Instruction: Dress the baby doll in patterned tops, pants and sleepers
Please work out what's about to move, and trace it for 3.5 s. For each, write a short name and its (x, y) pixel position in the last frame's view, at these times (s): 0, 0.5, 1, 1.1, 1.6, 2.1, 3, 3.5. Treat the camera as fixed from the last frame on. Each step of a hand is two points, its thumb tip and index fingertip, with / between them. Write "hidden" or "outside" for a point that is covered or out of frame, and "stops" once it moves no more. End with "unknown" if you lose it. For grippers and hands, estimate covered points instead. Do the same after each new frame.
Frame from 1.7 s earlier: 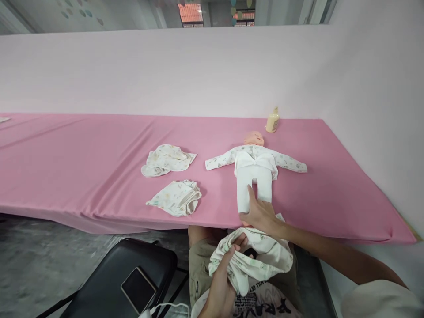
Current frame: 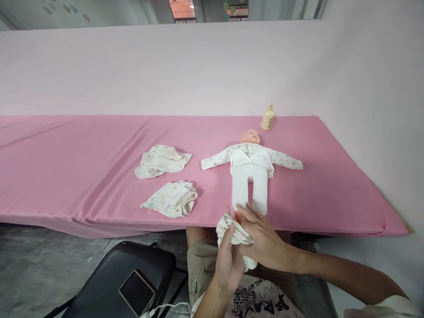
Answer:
white patterned baby pants: (236, 236) (239, 229) (241, 223) (242, 221) (240, 217) (239, 218) (251, 232) (256, 227)
left hand: (233, 221)/(233, 209) (244, 231)/(246, 217) (242, 238)/(241, 217) (241, 240)/(242, 222) (240, 226)/(226, 214) (240, 231)/(235, 220) (270, 242)/(270, 220) (253, 209)/(254, 208)
right hand: (245, 245)/(228, 225) (252, 233)/(235, 215) (250, 220)/(252, 217) (251, 217)/(253, 215) (240, 210)/(238, 202) (243, 211)/(240, 205) (269, 233)/(267, 233) unknown

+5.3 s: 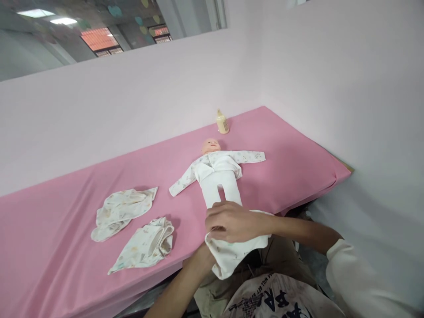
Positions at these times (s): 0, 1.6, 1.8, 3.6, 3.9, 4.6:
white patterned baby pants: (235, 247) (234, 239) (238, 239) (241, 235) (243, 234) (248, 248)
right hand: (208, 235)/(216, 238) (277, 272)/(245, 246) (259, 269)/(239, 248) (245, 256)/(236, 246) (249, 224)/(247, 231) (258, 238)/(253, 241)

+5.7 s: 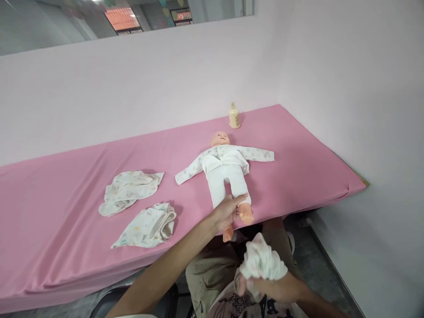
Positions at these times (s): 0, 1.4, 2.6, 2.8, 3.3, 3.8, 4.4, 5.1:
white patterned baby pants: (262, 263) (258, 227) (255, 229) (252, 229) (251, 227) (249, 216) (251, 219) (253, 219)
left hand: (249, 194)/(244, 199) (257, 248)/(252, 219) (240, 212)/(246, 205) (238, 208)/(243, 201) (239, 203)/(244, 197) (236, 201)/(241, 192) (241, 206)/(237, 197) (252, 248)/(245, 232)
right hand: (249, 274)/(242, 285) (257, 211)/(253, 213) unknown

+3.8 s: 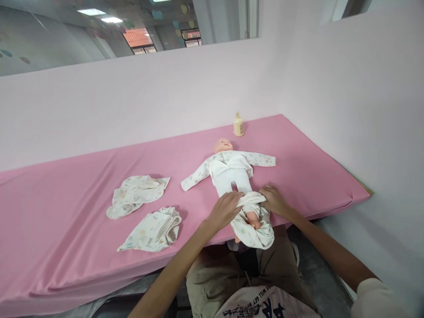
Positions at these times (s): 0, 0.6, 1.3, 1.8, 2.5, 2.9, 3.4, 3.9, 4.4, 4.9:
white patterned baby pants: (253, 222) (256, 224) (258, 225) (258, 224) (255, 228) (252, 233) (245, 235) (245, 234) (257, 239) (254, 237)
left hand: (240, 206)/(245, 197) (246, 211)/(242, 202) (257, 254)/(250, 238) (256, 255)/(255, 258) (248, 246)/(247, 243) (240, 247)/(240, 247) (229, 231)/(232, 225) (218, 233)/(224, 226) (243, 260)/(246, 248) (252, 242)/(255, 230)
right hand: (261, 202)/(260, 201) (268, 261)/(269, 246) (268, 252)/(266, 249) (271, 248)/(267, 239) (272, 255)/(265, 245) (268, 258)/(263, 243) (254, 241)/(243, 223) (271, 222)/(268, 222) (276, 240)/(280, 240) (273, 259)/(275, 276)

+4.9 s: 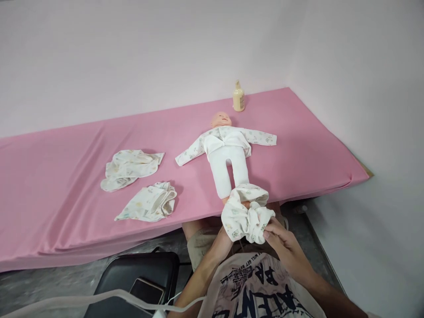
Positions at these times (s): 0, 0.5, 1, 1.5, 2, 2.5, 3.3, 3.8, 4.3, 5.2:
white patterned baby pants: (247, 213) (248, 215) (250, 213) (251, 210) (244, 205) (243, 202) (240, 196) (241, 195) (239, 195) (234, 195)
left hand: (245, 217)/(249, 206) (240, 220)/(238, 216) (222, 211)/(219, 206) (234, 195)/(239, 205) (241, 204)/(243, 198) (240, 227)/(226, 198) (227, 201)/(219, 189) (226, 204)/(216, 183) (220, 197)/(218, 193) (218, 191)/(215, 179)
right hand: (264, 233)/(266, 247) (254, 234)/(243, 224) (245, 229)/(243, 230) (250, 217)/(243, 211) (238, 210)/(239, 197) (239, 201)/(232, 196) (242, 217)/(232, 209) (243, 218)/(234, 203) (264, 181)/(259, 177) (252, 197)/(254, 193)

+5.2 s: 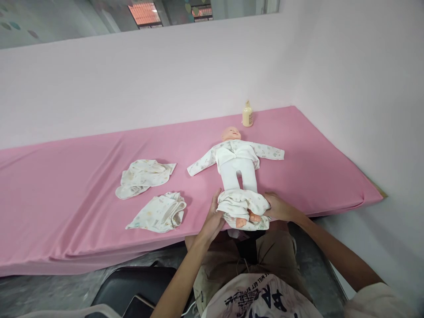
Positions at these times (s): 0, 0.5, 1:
left hand: (229, 204)/(225, 191) (225, 209)/(225, 186) (218, 201)/(223, 190)
right hand: (261, 212)/(264, 208) (267, 204)/(263, 198) (262, 196)/(262, 196)

